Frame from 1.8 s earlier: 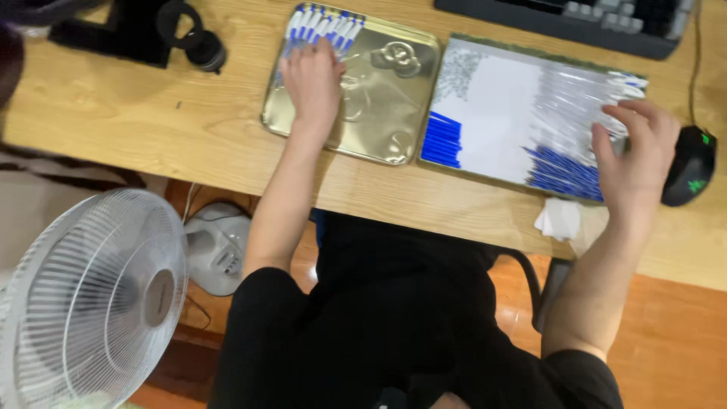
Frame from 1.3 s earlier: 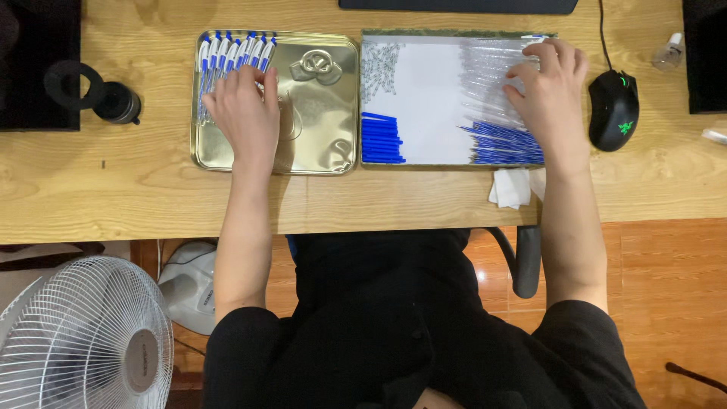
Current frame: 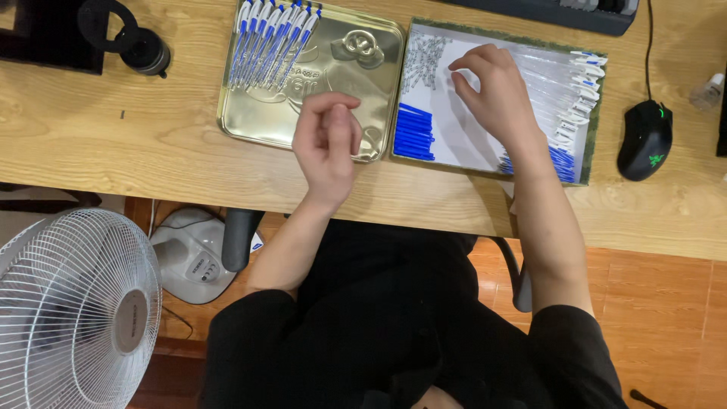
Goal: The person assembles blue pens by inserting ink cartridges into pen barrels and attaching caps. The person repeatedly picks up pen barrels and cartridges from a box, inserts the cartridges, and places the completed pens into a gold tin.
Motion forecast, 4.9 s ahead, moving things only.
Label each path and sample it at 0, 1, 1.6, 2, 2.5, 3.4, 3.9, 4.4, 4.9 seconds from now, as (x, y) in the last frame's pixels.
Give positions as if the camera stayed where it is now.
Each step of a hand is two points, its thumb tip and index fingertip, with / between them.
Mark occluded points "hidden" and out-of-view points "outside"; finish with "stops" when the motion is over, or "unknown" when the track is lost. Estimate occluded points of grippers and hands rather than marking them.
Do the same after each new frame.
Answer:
clear pen barrel with white clip: hidden (360, 98) (449, 127) (452, 125) (442, 122) (424, 101) (425, 106) (426, 108) (434, 120)
small metal spring: hidden hidden (510, 134) (499, 132) (492, 127) hidden hidden hidden hidden
thin blue ink cartridge: hidden hidden hidden hidden hidden hidden (522, 136) (572, 116) (563, 122)
left hand: (342, 109)/(355, 107) (341, 88)/(341, 85) (434, 127)/(436, 120) (434, 124)/(434, 121) (428, 119)/(423, 116) (416, 109)/(406, 102) (414, 114)/(409, 108) (419, 119)/(417, 102) (423, 121)/(425, 115)
right hand: (457, 76)/(450, 71) (457, 41)/(457, 41) (519, 130)/(524, 125) (499, 131)/(506, 127) (495, 126)/(503, 120) (537, 154)/(539, 156) (531, 159)/(540, 156) (568, 109)/(585, 101) (533, 122)/(531, 119)

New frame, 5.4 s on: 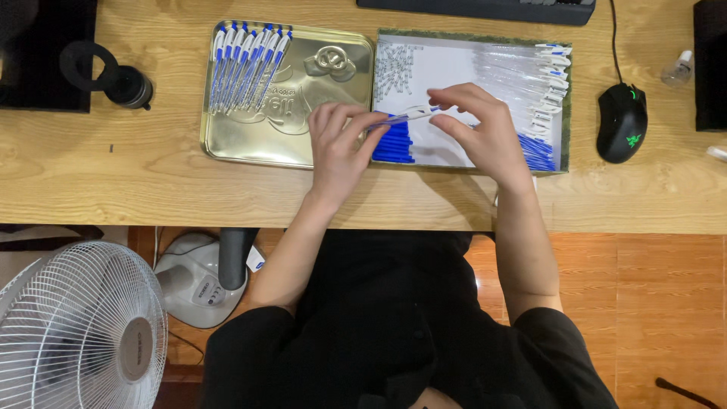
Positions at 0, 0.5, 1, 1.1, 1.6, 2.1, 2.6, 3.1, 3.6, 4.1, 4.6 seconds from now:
clear pen barrel with white clip: (398, 118) (382, 114) (379, 113) (382, 115) (388, 117) (385, 115) (391, 119) (398, 132) (407, 131) (411, 132) (417, 149)
blue pen plunger cap: hidden hidden (412, 90) (438, 82) (449, 93) (442, 98) (430, 109) (423, 130) (438, 129) (442, 128) hidden
left hand: (385, 126)/(386, 117) (377, 121)/(374, 114) (375, 122)/(373, 113) (377, 121)/(375, 113) (379, 120)/(377, 114) (372, 121)/(374, 113) (376, 124)/(382, 118) (389, 129)/(391, 128) (387, 129)/(390, 128) (397, 132)/(396, 129) (410, 147)/(409, 143)
right hand: (431, 116)/(428, 95) (393, 114)/(400, 113) (422, 105)/(410, 76) (438, 94)/(435, 60) (457, 87)/(469, 75) (449, 95)/(460, 86) (440, 112)/(438, 99) (419, 134)/(423, 109) (461, 138)/(458, 127) (460, 147)/(467, 118) (427, 150)/(431, 136)

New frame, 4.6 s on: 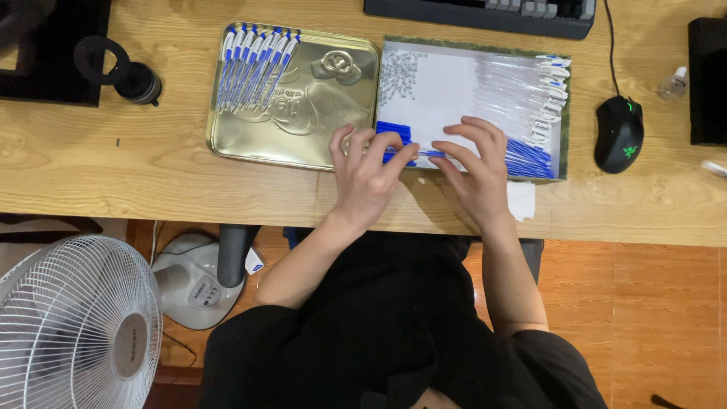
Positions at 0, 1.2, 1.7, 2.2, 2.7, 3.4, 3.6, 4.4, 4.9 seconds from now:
clear pen barrel with white clip: (420, 153) (294, 65) (290, 75) stops
clear pen barrel with white clip: hidden (518, 69) (517, 71) (416, 145) (381, 115) (384, 111) (402, 130) (418, 138) (410, 133)
small metal spring: hidden hidden hidden hidden hidden (406, 62) (447, 99) (459, 129) hidden
left hand: (413, 150)/(413, 148) (303, 74)/(286, 84) (312, 71)/(306, 89) (405, 144)/(402, 167) (381, 127)/(376, 120) (379, 126)/(374, 119) (391, 138)/(389, 131) (398, 141)/(398, 135) (399, 141)/(398, 134)
right hand: (429, 155)/(434, 141) (526, 92)/(534, 84) (521, 83)/(532, 78) (423, 142)/(419, 137) (416, 82)/(410, 80) (408, 66)/(407, 64) (457, 97)/(457, 83) (459, 130)/(463, 127) (487, 139)/(488, 137)

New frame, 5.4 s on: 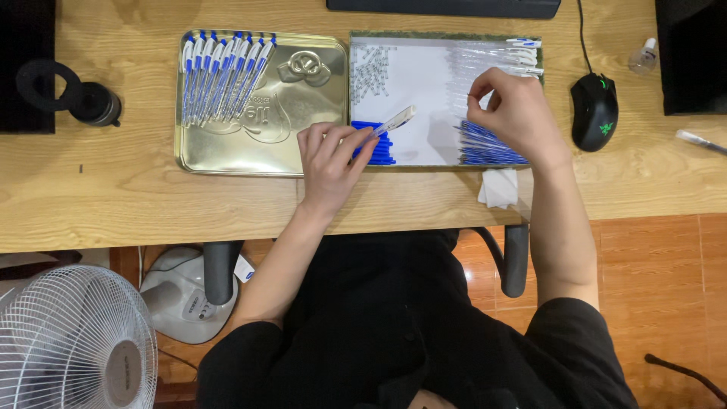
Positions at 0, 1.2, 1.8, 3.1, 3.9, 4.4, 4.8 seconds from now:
clear pen barrel with white clip: (384, 128) (380, 125) (389, 128) (370, 115) (400, 134) (404, 132) (410, 132)
thin blue ink cartridge: hidden (451, 120) (496, 81) (370, 115) hidden hidden hidden
blue pen plunger cap: hidden hidden hidden (380, 118) (474, 101) stops
left hand: (376, 137)/(370, 129) (372, 137)/(370, 130) (374, 142)/(375, 130) (363, 133)/(360, 122) (382, 145)/(382, 131) (383, 142)/(383, 130) (387, 143)/(389, 130)
right hand: (476, 104)/(476, 101) (460, 117)/(453, 111) (477, 88)/(494, 75) (394, 119)/(392, 115) (474, 101)/(490, 77) (475, 107)/(487, 83) (476, 106)/(485, 82)

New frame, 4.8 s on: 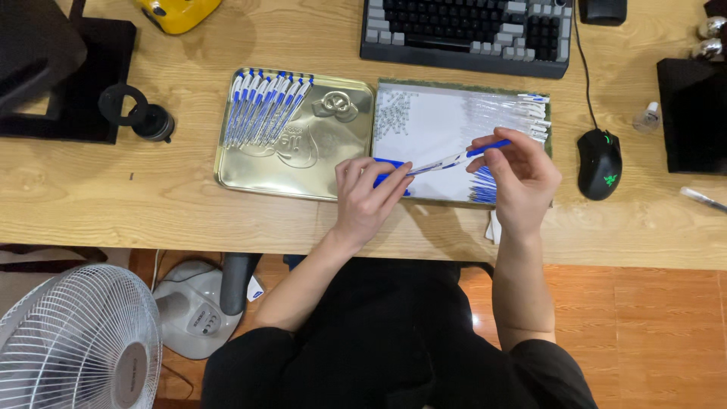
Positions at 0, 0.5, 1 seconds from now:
clear pen barrel with white clip: (429, 168) (436, 172) (440, 179)
blue pen plunger cap: (487, 148) (493, 154) (472, 168)
left hand: (407, 177)/(411, 165) (411, 183)/(414, 172) (419, 189)/(422, 178)
right hand: (489, 151)/(497, 131) (495, 153)/(516, 144) (485, 168)/(489, 161)

